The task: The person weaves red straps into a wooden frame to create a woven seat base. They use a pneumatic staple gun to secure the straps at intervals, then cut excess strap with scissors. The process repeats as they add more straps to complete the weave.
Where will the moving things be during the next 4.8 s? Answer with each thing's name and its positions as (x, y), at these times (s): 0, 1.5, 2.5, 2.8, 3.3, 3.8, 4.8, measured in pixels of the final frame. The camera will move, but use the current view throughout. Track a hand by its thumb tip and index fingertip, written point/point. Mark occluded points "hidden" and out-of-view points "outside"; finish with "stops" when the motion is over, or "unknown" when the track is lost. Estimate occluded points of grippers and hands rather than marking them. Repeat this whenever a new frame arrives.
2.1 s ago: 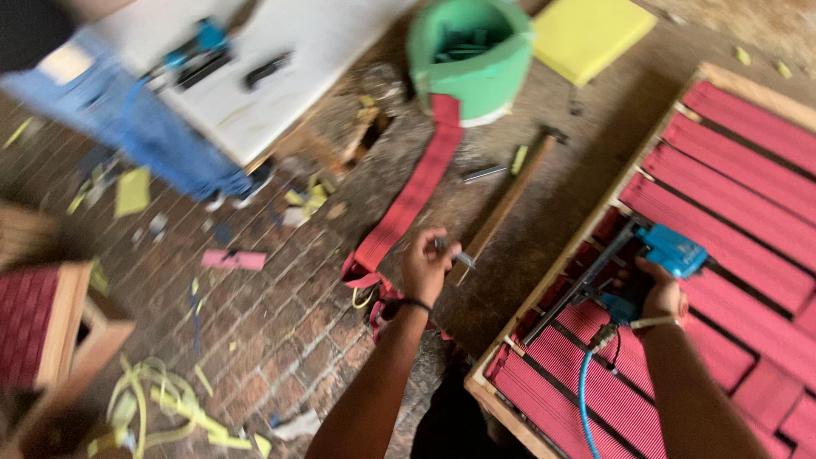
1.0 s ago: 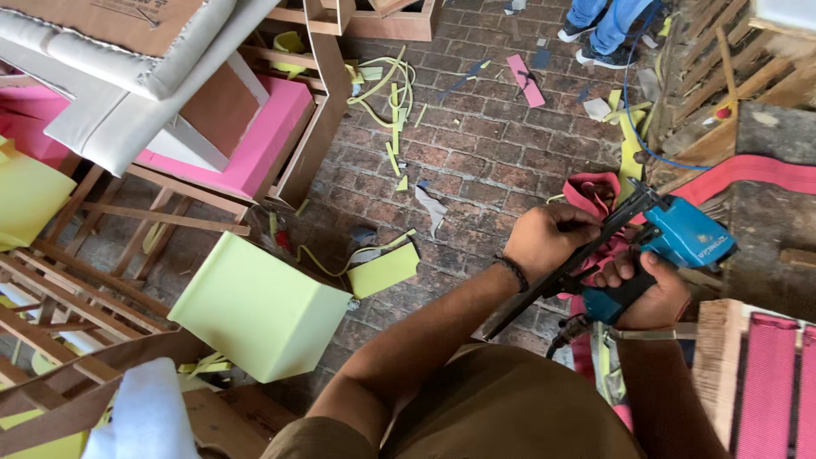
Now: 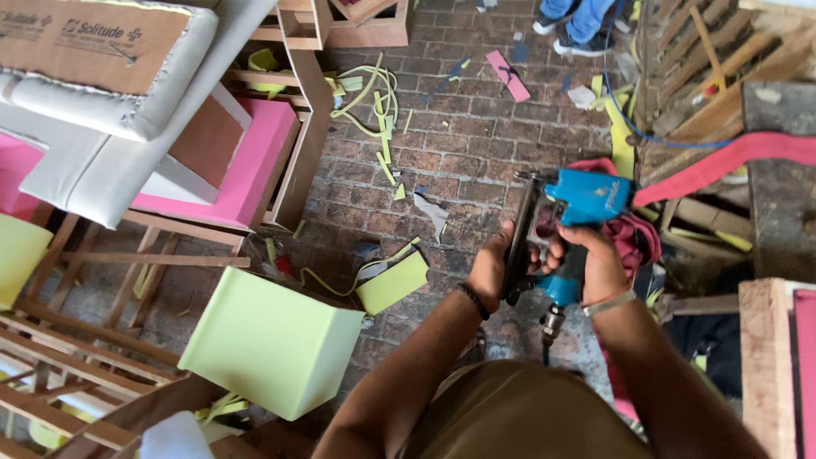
blue pneumatic staple gun: (564, 236) (511, 256) (581, 280) (738, 365) outside outside outside
left hand: (505, 223)/(533, 249) (459, 246)/(486, 275) (526, 260)/(552, 297) (652, 308)/(665, 350) outside outside outside
right hand: (570, 229)/(561, 229) (510, 242)/(500, 247) (582, 271)/(568, 270) (727, 371)/(703, 370) outside outside outside

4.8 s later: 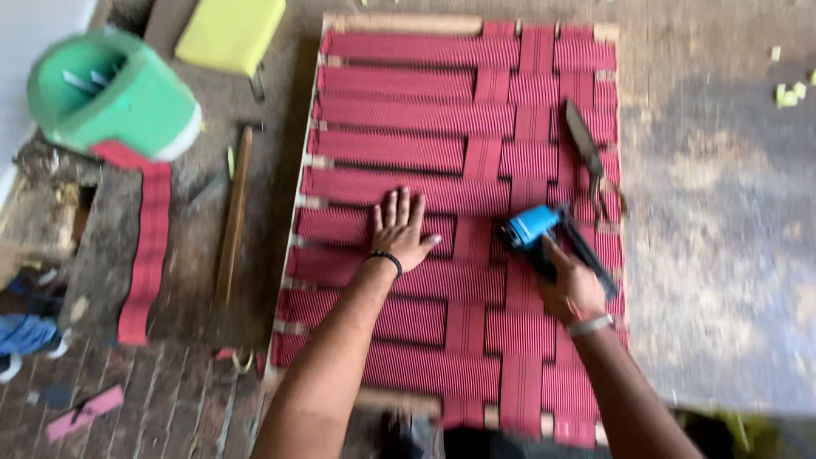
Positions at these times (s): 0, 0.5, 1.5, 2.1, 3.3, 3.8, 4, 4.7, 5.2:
blue pneumatic staple gun: (551, 246) (555, 265) stops
long red webbing strap: hidden (447, 407) (461, 422) (457, 382) (457, 436) (450, 377) (451, 369) (458, 388) (461, 361)
left hand: (440, 239)/(420, 192) (428, 388)/(432, 370) (475, 328)/(494, 343) (478, 316)/(480, 323) outside (450, 401)/(452, 404) (457, 380)/(455, 382) (459, 386)/(469, 388) (469, 364)/(471, 376)
right hand: (541, 276)/(547, 236) (466, 412)/(489, 400) (463, 444)/(454, 450) (479, 438)/(495, 392) (500, 372)/(492, 314) (483, 374)/(482, 327) (489, 413)/(518, 402) (456, 384)/(446, 385) (476, 423)/(489, 376)

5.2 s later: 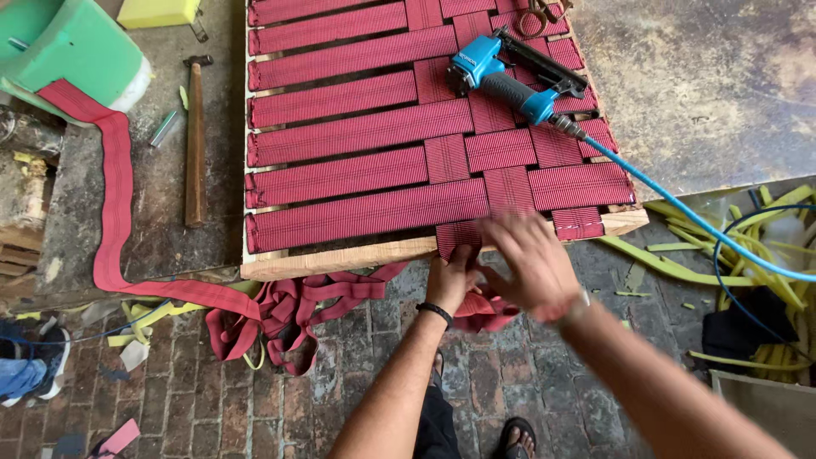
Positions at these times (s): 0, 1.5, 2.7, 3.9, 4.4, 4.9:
blue pneumatic staple gun: (515, 79) (511, 150) (514, 295) (540, 173) (545, 153) (545, 153)
large metal scissors: (538, 13) (538, 13) (538, 13) (538, 13) (537, 3) (602, 109)
long red webbing strap: (459, 245) (473, 264) (485, 266) (455, 294) (458, 288) (459, 281)
left hand: (468, 242)/(474, 259) (494, 264)/(492, 285) (496, 276)/(493, 274) (458, 300)/(456, 306) (464, 294)/(449, 311) (463, 284)/(452, 302)
right hand: (483, 279)/(481, 220) (517, 178)/(533, 153) (496, 323)/(519, 336) (542, 123)/(546, 92) (519, 44)/(523, 42) (620, 137)/(637, 147)

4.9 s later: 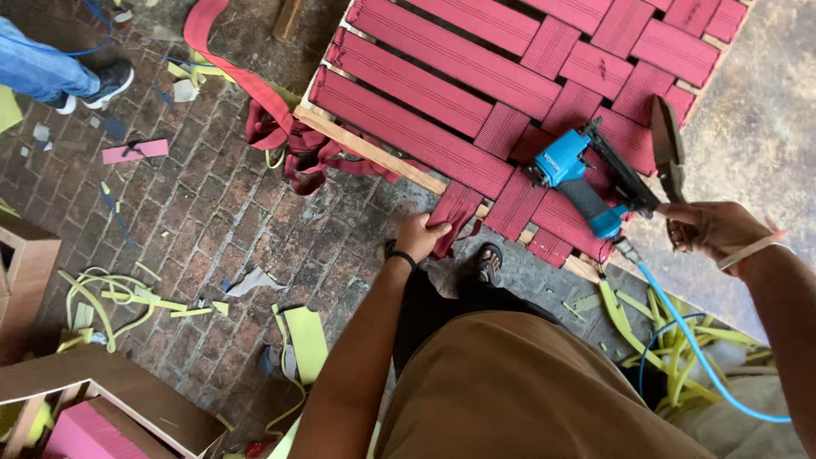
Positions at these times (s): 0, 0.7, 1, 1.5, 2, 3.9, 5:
large metal scissors: (671, 172) (544, 251) (520, 238) (522, 239) (493, 229) hidden (618, 58)
long red webbing strap: (451, 219) (456, 220) (456, 223) (454, 224) (451, 226) (452, 129) (455, 199)
left hand: (452, 224)/(436, 229) (454, 223)/(441, 219) (458, 221)/(446, 218) (458, 221)/(446, 216) (451, 227)/(438, 223) (406, 160)/(423, 170) (401, 151)/(418, 147)
right hand: (658, 205)/(664, 222) (557, 276)/(577, 280) (530, 260)/(545, 262) (530, 265)/(544, 264) (498, 253)/(511, 254) unknown

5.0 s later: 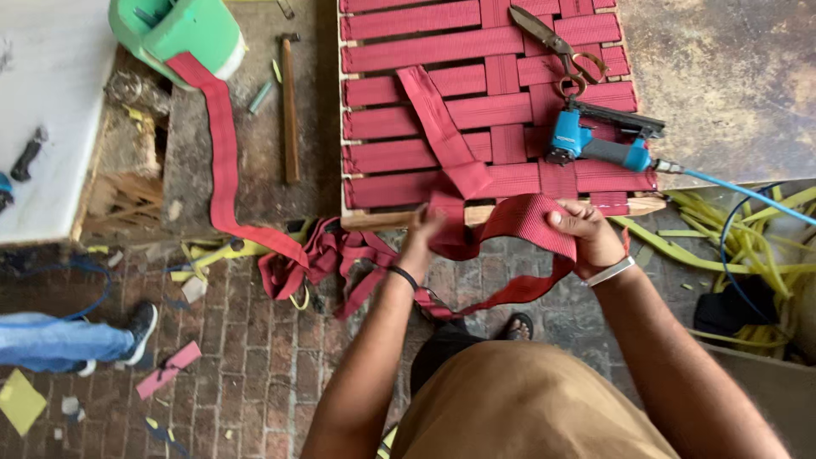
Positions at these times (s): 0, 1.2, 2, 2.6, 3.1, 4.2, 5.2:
long red webbing strap: (504, 217) (484, 189) (484, 165) (532, 195) (484, 229) (467, 219) (471, 228)
left hand: (435, 208)/(442, 201) (290, 144)/(269, 134) (509, 207)/(519, 211) (530, 264)/(539, 253) (460, 182)/(479, 193) (465, 215)/(451, 223) (453, 178)/(465, 179)
right hand: (554, 217)/(544, 208) (649, 241)/(656, 234) (556, 277)/(547, 273) (562, 213)/(531, 198) (490, 286)/(479, 275) (490, 212)/(487, 199) (469, 195)/(474, 201)

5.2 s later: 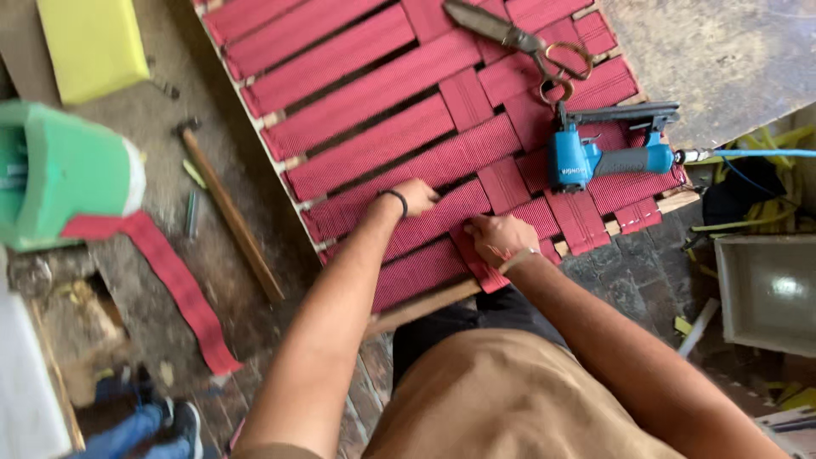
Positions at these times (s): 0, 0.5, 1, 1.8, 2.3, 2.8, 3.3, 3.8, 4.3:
long red webbing strap: (482, 259) (481, 255) (457, 199) (443, 171) (450, 180) (442, 162) (416, 109) (417, 108) (405, 84)
left hand: (440, 205)/(451, 197) (445, 199)/(446, 197) (410, 115)/(418, 110) (391, 97)/(393, 98) (376, 55)/(383, 52) (367, 36)/(372, 32) outside (352, 2)/outside outside
right hand: (468, 228)/(473, 227) (479, 240)/(483, 232) (418, 201)/(431, 152) (421, 170)/(421, 137) (380, 125)/(396, 80) (400, 92)/(404, 64) (352, 57)/(363, 3) (340, 49)/(364, 13) (374, 10)/outside

